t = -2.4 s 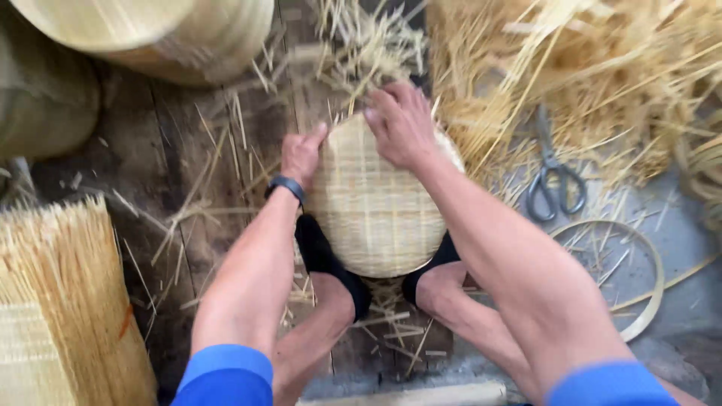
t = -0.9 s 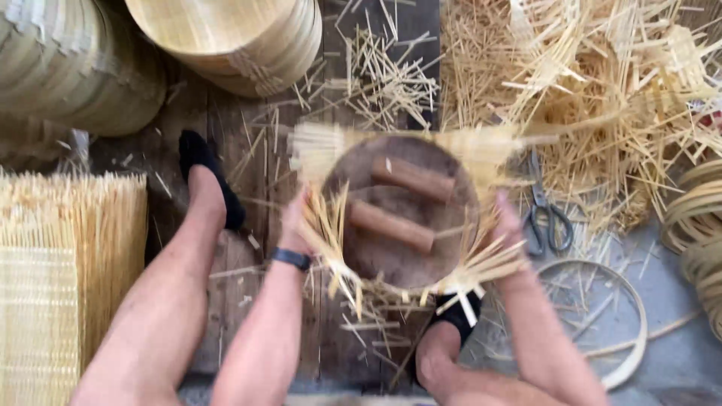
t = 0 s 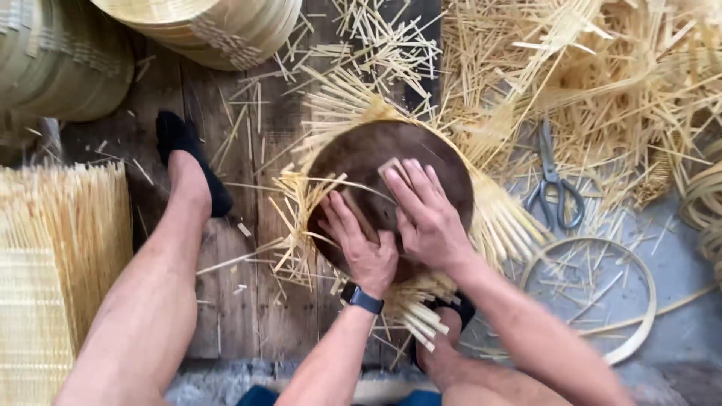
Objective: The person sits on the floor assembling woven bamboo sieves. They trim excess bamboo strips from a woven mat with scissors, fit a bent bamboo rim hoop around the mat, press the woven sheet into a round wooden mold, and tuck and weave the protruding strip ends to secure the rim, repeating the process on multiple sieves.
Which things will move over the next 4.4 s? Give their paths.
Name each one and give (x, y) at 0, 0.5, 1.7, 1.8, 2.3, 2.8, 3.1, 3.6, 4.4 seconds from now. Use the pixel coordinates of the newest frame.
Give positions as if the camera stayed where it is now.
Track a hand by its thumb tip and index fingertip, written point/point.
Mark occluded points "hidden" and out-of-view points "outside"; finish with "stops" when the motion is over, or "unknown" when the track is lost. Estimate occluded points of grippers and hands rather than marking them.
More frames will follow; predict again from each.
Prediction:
round dark wooden mold: (389, 197) (384, 214) (368, 220) (367, 221) (372, 217) (379, 216) (378, 222) (377, 213) (382, 220)
round woven bamboo sieve: (389, 203) (384, 217) (368, 223) (367, 222) (371, 219) (379, 218) (378, 224) (377, 214) (382, 221)
large metal scissors: (551, 178) (550, 190) (469, 227) (498, 229) (467, 227) (477, 202) (467, 194) (476, 184) (465, 192)
left hand: (387, 229)/(330, 193) (378, 217)/(368, 179) (385, 250)/(390, 208) (386, 251)/(392, 206) (395, 250)/(396, 199) (393, 251)/(404, 202) (386, 261)/(405, 210) (374, 256)/(388, 214) (411, 263)/(406, 251)
right hand: (400, 215)/(384, 179) (547, 213)/(574, 197) (445, 235)/(457, 231) (469, 249)/(482, 244) (475, 244)/(491, 239) (484, 220)/(495, 213) (476, 199)/(495, 195) (493, 193)/(499, 189) (476, 204)/(492, 188)

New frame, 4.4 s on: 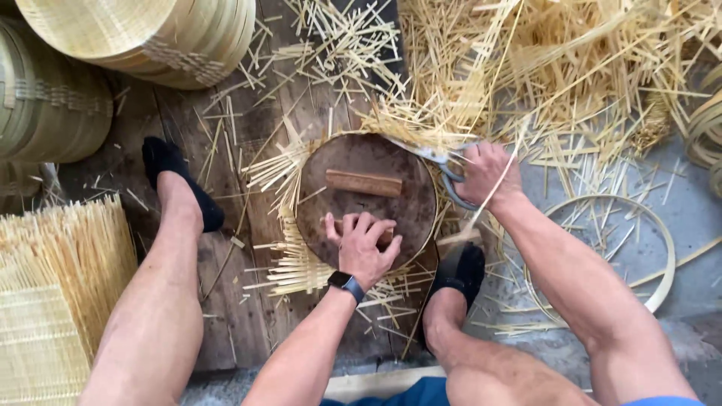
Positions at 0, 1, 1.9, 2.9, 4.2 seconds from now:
round dark wooden mold: (365, 201) (365, 203) (346, 206) (353, 207) (354, 209)
round woven bamboo sieve: (365, 202) (365, 204) (347, 207) (353, 207) (354, 210)
large metal scissors: (440, 159) (437, 164) (415, 158) (427, 171) (420, 157)
left hand: (399, 239)/(393, 228) (396, 244)/(392, 233) (393, 212)/(335, 176) (380, 250)/(368, 184) (357, 251)/(383, 223)
right hand: (460, 173)/(474, 155) (456, 184)/(475, 171) (434, 171)/(445, 147) (438, 170)/(456, 155) (437, 171)/(451, 145)

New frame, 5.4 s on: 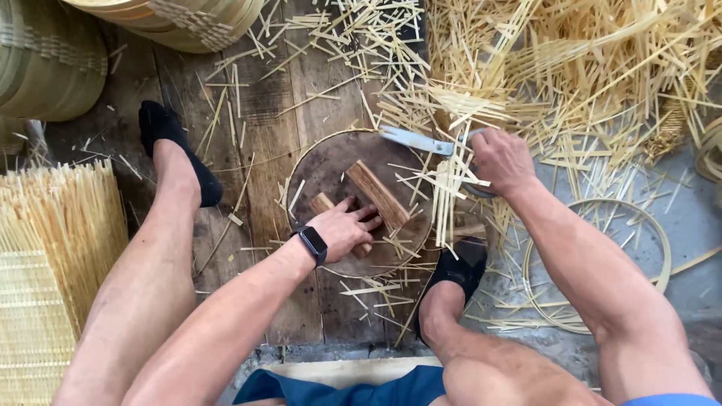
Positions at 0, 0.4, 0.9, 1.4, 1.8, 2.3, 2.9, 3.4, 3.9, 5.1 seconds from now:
round dark wooden mold: (359, 203) (360, 204) (352, 200) (351, 204) (361, 202) (371, 199) (375, 214) (373, 194) (372, 185) (431, 187)
round woven bamboo sieve: (359, 204) (360, 205) (352, 201) (351, 204) (361, 202) (370, 200) (375, 214) (374, 194) (372, 184) (438, 148)
large metal scissors: (442, 148) (427, 143) (558, 136) (583, 58) (520, 137) (524, 146) stops
left hand: (352, 242)/(369, 241) (352, 244)/(359, 245) (383, 232)/(384, 205) (332, 163)/(327, 131) (349, 109)/(344, 114) (394, 135)/(389, 134) (309, 193)/(307, 198) (319, 225)/(326, 223) (364, 258)/(362, 259) (386, 214)/(379, 164)
right hand: (476, 152)/(481, 149) (461, 151)/(467, 145) (553, 159)/(564, 161) (565, 80)/(616, 91) (517, 177)/(544, 157) (435, 190)/(439, 194) (443, 223)/(446, 212) (429, 232)/(427, 234) (434, 225)/(431, 227) (429, 200)/(427, 183)

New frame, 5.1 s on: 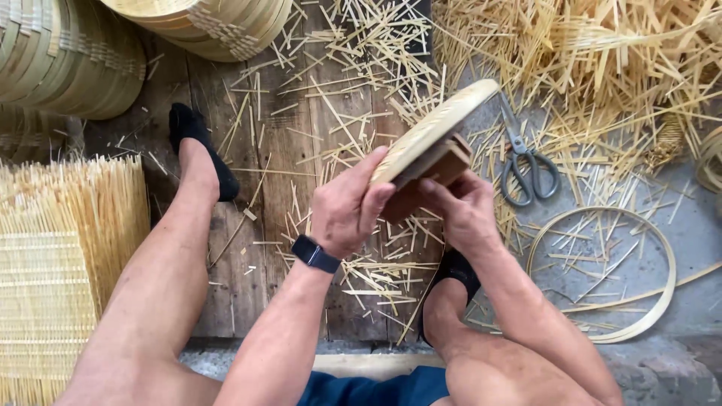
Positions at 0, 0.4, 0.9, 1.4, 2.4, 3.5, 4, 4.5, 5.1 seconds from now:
round dark wooden mold: (429, 169) (461, 219) (380, 161) stops
round woven bamboo sieve: (434, 133) (336, 106) (356, 159) (380, 163) outside outside outside hidden hidden
square woven bamboo mat: (39, 293) (39, 293) (39, 293) (39, 293) (39, 293) (39, 293) (23, 332) (65, 289) (59, 299)
left hand: (386, 186)/(380, 145) (246, 98)/(271, 83) (276, 108)/(290, 123) (443, 232)/(444, 203) (188, 9)/outside (147, 310)/(115, 308) (89, 330)/(79, 332) (164, 287)/(118, 292) (128, 298)/(104, 287)
right hand: (428, 185)/(427, 171) (500, 226)/(478, 210) (445, 231)/(442, 226) (441, 239)/(444, 238) (443, 236)/(445, 235) (441, 215)/(444, 226) (432, 223)/(425, 229) stops

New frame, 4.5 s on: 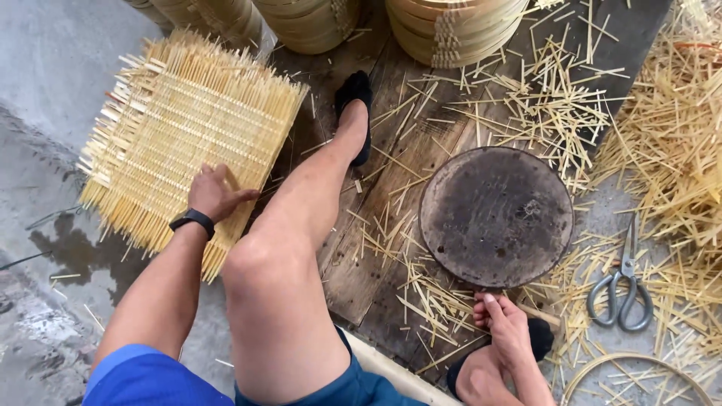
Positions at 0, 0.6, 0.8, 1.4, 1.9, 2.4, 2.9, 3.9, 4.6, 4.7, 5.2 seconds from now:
square woven bamboo mat: (192, 147) (191, 150) (191, 148) (192, 144) (185, 143) (245, 44) (489, 226) (488, 214) (501, 210) stops
thin bamboo rim hoop: (632, 395) (632, 395) (632, 395) (632, 395) (632, 395) (632, 395) (632, 395) (632, 395) outside outside outside
left hand: (260, 196)/(223, 175) (240, 185)/(229, 164) (244, 186)/(231, 164) (249, 170)/(232, 149) (259, 171)/(244, 151) (251, 135)/(257, 86) (452, 321)/(504, 292) (442, 283)/(487, 246) (458, 284)/(505, 246) stops
right hand: (489, 297)/(476, 297) (492, 293)/(480, 294) (494, 294)/(480, 294) (496, 297)/(482, 295) (496, 298)/(482, 296) (506, 293)/(493, 291) (541, 296)/(538, 293) (527, 279)/(559, 268) outside outside outside

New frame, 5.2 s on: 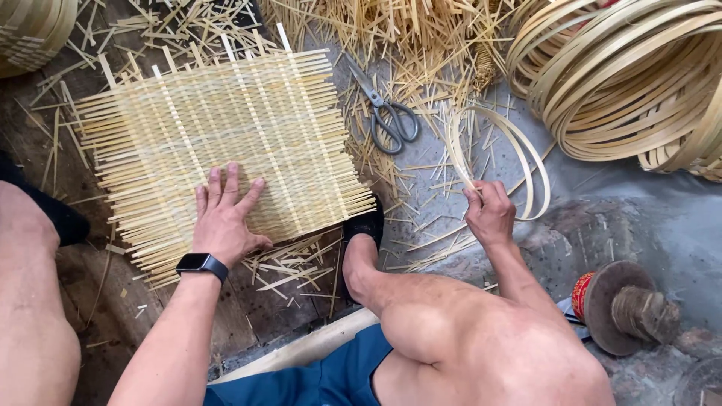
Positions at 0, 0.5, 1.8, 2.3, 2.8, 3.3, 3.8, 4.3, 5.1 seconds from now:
square woven bamboo mat: (223, 156) (217, 160) (220, 176) stops
thin bamboo rim hoop: (496, 164) (470, 114) outside (67, 229) (84, 213) (155, 199) (189, 195) (194, 191) (202, 194)
thin bamboo rim hoop: (503, 167) (469, 109) (452, 182) stops
left hand: (271, 246)/(262, 179) (277, 218)/(247, 152) (51, 180)/(85, 199) (34, 154)/(63, 153) (55, 178)/(87, 196) (100, 196)/(114, 199) (147, 204)/(141, 203) (155, 200)/(145, 201) (163, 215)/(157, 218)
right hand: (468, 189)/(474, 186) (476, 153)/(495, 132) (387, 25)/(351, 61) (364, 86)/(338, 99) (342, 101)/(305, 126) (304, 144)/(307, 133) (308, 154)/(314, 145) (312, 158)/(318, 150) (320, 168)/(325, 163)

